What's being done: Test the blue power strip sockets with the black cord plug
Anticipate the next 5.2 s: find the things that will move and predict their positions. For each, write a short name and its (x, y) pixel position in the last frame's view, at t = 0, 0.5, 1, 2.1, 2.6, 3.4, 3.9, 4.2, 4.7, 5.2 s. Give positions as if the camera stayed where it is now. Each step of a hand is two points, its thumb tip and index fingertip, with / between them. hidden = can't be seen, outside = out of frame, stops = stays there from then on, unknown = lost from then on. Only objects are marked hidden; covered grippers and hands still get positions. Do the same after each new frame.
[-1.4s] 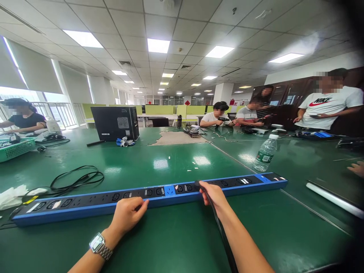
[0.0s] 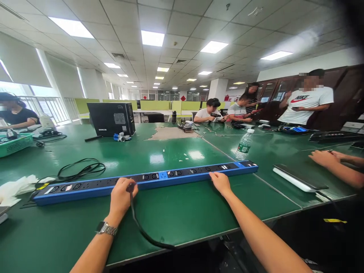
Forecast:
black power cord plug: (130, 188) (131, 178) (135, 178) (164, 174) (163, 175) (191, 169) (188, 170) (187, 170) (189, 165) (136, 168)
left hand: (137, 184)/(136, 183) (137, 176)/(135, 170) (138, 178)/(140, 172) (165, 174)/(165, 168) (165, 176)/(160, 165) (164, 183)/(158, 170) (164, 182)/(158, 171) (164, 183)/(159, 171) (165, 181)/(158, 169) (140, 168)/(137, 162)
right hand: (211, 172)/(213, 181) (211, 173)/(214, 182) (211, 172)/(214, 182) (211, 172)/(213, 181) (203, 172)/(204, 181) (192, 164)/(194, 170) (188, 166)/(191, 173) (188, 168)/(189, 175) (189, 162)/(189, 171) (172, 166)/(175, 177)

